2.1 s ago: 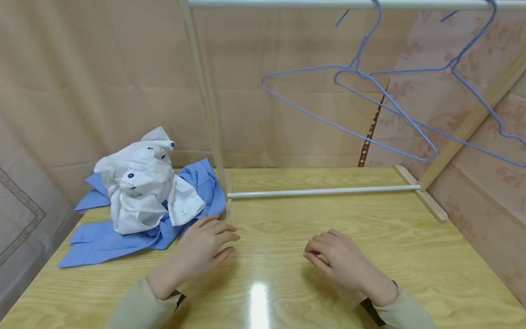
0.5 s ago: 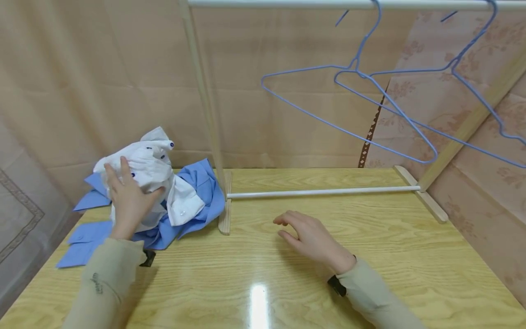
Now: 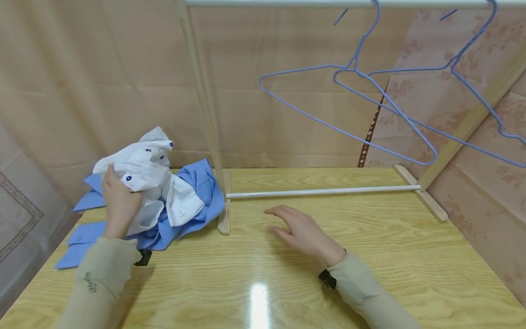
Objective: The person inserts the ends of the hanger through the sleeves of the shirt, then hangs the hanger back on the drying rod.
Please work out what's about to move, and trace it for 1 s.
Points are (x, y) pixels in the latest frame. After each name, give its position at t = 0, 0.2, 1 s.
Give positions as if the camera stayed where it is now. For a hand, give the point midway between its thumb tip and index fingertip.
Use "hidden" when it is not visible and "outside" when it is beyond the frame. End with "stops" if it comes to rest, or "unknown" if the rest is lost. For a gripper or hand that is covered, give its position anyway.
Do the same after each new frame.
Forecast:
white shirt with blue buttons: (148, 181) (151, 179) (161, 183)
left hand: (126, 174) (130, 175) (147, 183)
right hand: (267, 219) (260, 216) (245, 201)

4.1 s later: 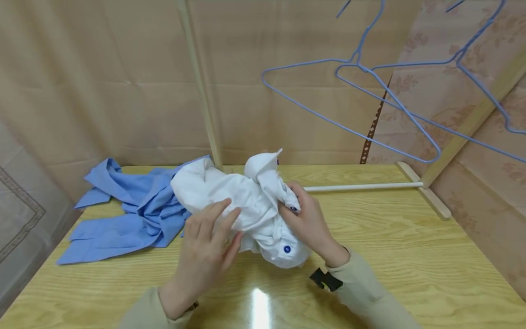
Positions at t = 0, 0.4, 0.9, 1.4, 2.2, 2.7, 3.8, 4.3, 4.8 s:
white shirt with blue buttons: (245, 208) (250, 211) (268, 215) (267, 220) (261, 231) (262, 233) (268, 235) (268, 237) (269, 243)
left hand: (242, 222) (243, 215) (260, 215) (257, 213) (250, 210) (250, 211) (234, 196) (225, 190) (227, 192)
right hand: (279, 197) (279, 206) (288, 208) (276, 210) (264, 231) (268, 232) (292, 234) (314, 238) (304, 252)

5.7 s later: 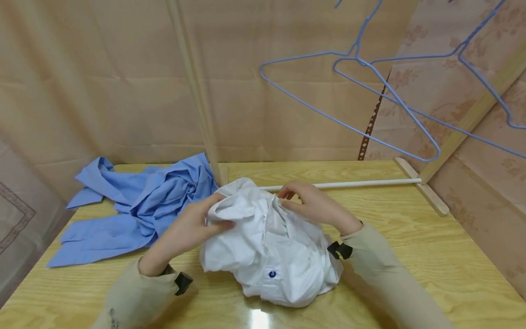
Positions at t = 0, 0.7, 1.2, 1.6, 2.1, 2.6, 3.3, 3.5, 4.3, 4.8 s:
left hand: (233, 215) (227, 213) (216, 206) (207, 200) (209, 193) (221, 198) (226, 198) (226, 196) (228, 193) (231, 169)
right hand: (281, 201) (276, 219) (290, 211) (304, 199) (321, 181) (311, 184) (287, 193) (282, 201) (303, 191) (323, 173)

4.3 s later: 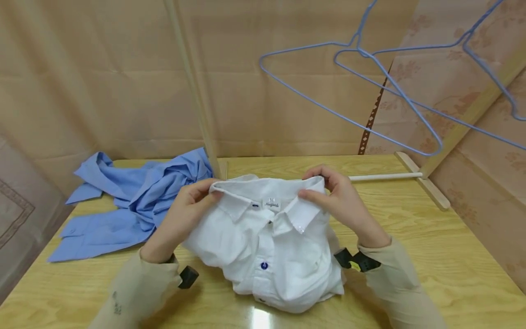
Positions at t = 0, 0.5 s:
white shirt with blue buttons: (266, 244) (269, 230)
left hand: (227, 189) (230, 165)
right hand: (303, 187) (323, 168)

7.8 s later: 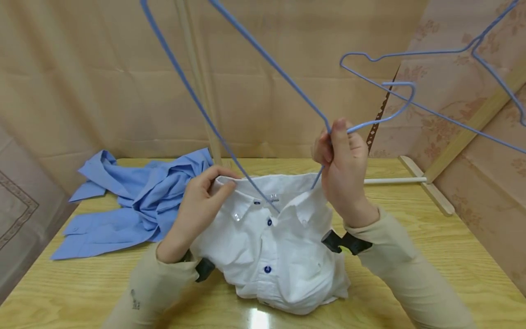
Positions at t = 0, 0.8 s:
blue wire hanger: (284, 123) (268, 163)
left hand: (237, 181) (223, 174)
right hand: (333, 130) (310, 147)

